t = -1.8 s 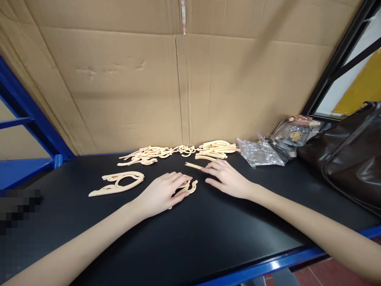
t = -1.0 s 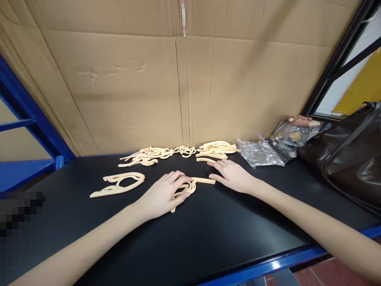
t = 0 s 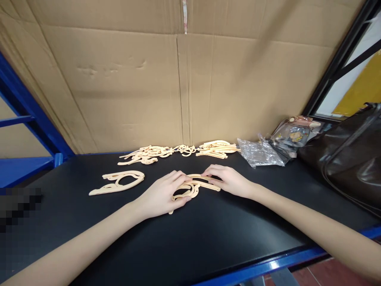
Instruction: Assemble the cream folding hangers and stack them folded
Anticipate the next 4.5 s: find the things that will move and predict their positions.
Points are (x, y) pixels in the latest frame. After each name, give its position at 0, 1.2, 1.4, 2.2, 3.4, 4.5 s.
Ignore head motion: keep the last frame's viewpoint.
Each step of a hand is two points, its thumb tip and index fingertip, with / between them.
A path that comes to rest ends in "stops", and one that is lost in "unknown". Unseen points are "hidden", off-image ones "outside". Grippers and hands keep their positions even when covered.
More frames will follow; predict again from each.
cream curved hanger arm: (204, 185) (206, 177) (208, 177) hidden (206, 177) (177, 188)
cream curved hanger arm: (202, 177) (209, 173) (207, 172) (204, 172) stops
cream hanger hook: (188, 188) (183, 183) (184, 180) (196, 176) (219, 168) (215, 168)
left hand: (189, 196)/(193, 184) (180, 186)/(177, 190) (178, 179)/(176, 183) (190, 177)/(187, 189) (186, 186)/(194, 180) (186, 170)/(188, 179)
right hand: (208, 180)/(201, 178) (213, 175)/(207, 173) (211, 175)/(206, 173) (205, 188)/(199, 182) (219, 154)/(216, 160) (209, 168)/(208, 161)

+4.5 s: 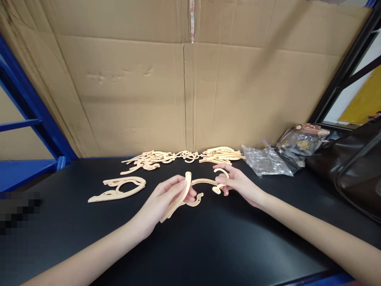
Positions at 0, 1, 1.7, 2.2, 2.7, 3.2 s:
cream curved hanger arm: (180, 199) (183, 205) (186, 215) (184, 210) stops
cream hanger hook: (223, 179) (206, 190) (204, 193) (205, 188) stops
left hand: (191, 180)/(192, 189) (198, 209)/(196, 206) (203, 215)/(198, 211) (196, 206)/(197, 211) stops
right hand: (215, 178)/(213, 169) (209, 193)/(203, 177) (207, 188)/(205, 178) (204, 205)/(198, 199) (205, 213)/(197, 200) (205, 213)/(200, 204)

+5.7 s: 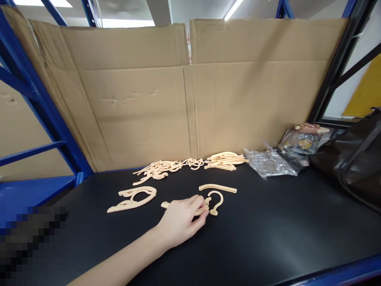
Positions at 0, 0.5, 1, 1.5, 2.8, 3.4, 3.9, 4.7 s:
cream curved hanger arm: (192, 214) (193, 212) (184, 204) (191, 210) (191, 203) stops
cream hanger hook: (217, 200) (217, 200) (217, 200) (215, 200) (207, 189) (212, 189) (215, 193) (211, 189)
left hand: (204, 209)/(202, 213) (205, 209)/(201, 213) (199, 199)/(193, 200) (204, 207)/(200, 207) (207, 208)/(207, 209) (206, 208)/(209, 211) (207, 211)/(209, 213) (207, 210)/(210, 209)

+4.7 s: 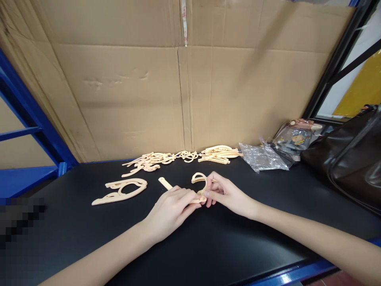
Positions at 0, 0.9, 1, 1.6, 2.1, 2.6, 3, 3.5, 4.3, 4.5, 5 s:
cream curved hanger arm: (180, 195) (179, 197) (178, 197) (173, 197) (166, 196) (164, 194) (172, 200) (171, 218) (172, 220) stops
cream curved hanger arm: (210, 179) (210, 179) (210, 179) (210, 179) (209, 179) (212, 180) (211, 183) (211, 187) (211, 193) (211, 196) (211, 200)
cream hanger hook: (202, 182) (206, 183) (207, 182) (201, 175) (197, 171) (192, 167) (183, 165) (186, 177) (191, 179) (193, 183) (195, 188)
left hand: (198, 203)/(201, 203) (199, 208)/(204, 205) (199, 206)/(202, 202) (192, 194)/(195, 191) (189, 190)/(189, 188) (185, 186)/(186, 182) (184, 179)/(190, 182) (192, 189)/(196, 190) (197, 191)/(202, 193) (197, 195)/(203, 198) (198, 200)/(203, 206)
right hand: (202, 192)/(210, 189) (204, 186)/(206, 188) (204, 185)/(208, 187) (205, 185)/(203, 186) (211, 181)/(206, 179) (212, 177)/(209, 181) (210, 186)/(202, 180) (208, 191)/(206, 187) (203, 199)/(208, 200) (201, 205)/(207, 204) (200, 209)/(206, 209)

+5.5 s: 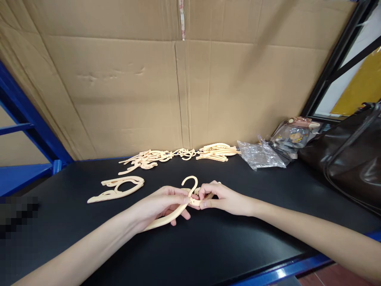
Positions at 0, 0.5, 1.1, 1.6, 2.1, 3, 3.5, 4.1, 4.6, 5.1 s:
cream curved hanger arm: (167, 219) (169, 220) (168, 221) (170, 220) (170, 215) (180, 186) (184, 181) (186, 185) (196, 183) (201, 185)
cream curved hanger arm: (208, 197) (208, 197) (209, 197) (209, 201) (207, 201) (214, 184) (220, 183) (224, 184) (231, 182) (238, 181)
cream hanger hook: (192, 184) (189, 182) (187, 182) (187, 180) (181, 175) (198, 160) (205, 164) (206, 169) (212, 167) (214, 167)
cream notched hanger end piece: (184, 196) (184, 196) (184, 196) (184, 196) (184, 196) (184, 196) (184, 196) (184, 196) (184, 200) (176, 193)
left hand: (195, 199)/(201, 200) (196, 200)/(202, 199) (198, 202)/(201, 205) (198, 194)/(197, 205) (192, 187)/(189, 198) (180, 182)/(182, 185) (179, 182)/(181, 184) (182, 185)/(183, 187) (193, 205)/(195, 200) (184, 187)/(182, 194)
right hand: (197, 206)/(204, 206) (197, 205)/(203, 205) (198, 204)/(204, 206) (197, 205)/(199, 203) (202, 208)/(188, 198) (209, 184)/(197, 174) (210, 182)/(216, 182) (213, 185)/(224, 185) (221, 182)/(223, 176) (211, 190)/(202, 179)

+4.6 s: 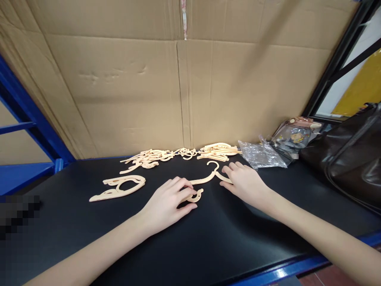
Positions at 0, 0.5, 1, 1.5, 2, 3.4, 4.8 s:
cream curved hanger arm: (198, 182) (203, 184) (206, 188) (208, 188) (207, 184) (207, 191) (207, 196)
cream curved hanger arm: (232, 182) (240, 181) (243, 180) (242, 179) (242, 178) (245, 188) (245, 189)
cream hanger hook: (214, 167) (216, 166) (217, 167) (217, 167) (217, 166) (218, 172) (217, 174)
cream notched hanger end piece: (186, 199) (178, 192) (176, 182) (180, 186) (180, 188) (177, 195) (177, 199)
left hand: (195, 204)/(196, 199) (185, 186)/(183, 193) (180, 179)/(181, 183) (188, 185)/(191, 184) (189, 187)/(187, 193) (194, 196)/(183, 202) (195, 201)/(184, 205)
right hand: (223, 181)/(224, 175) (212, 189)/(203, 178) (206, 194)/(200, 184) (209, 189)/(207, 191) (209, 185)/(207, 187) (204, 194)/(205, 195) (205, 201)/(206, 200)

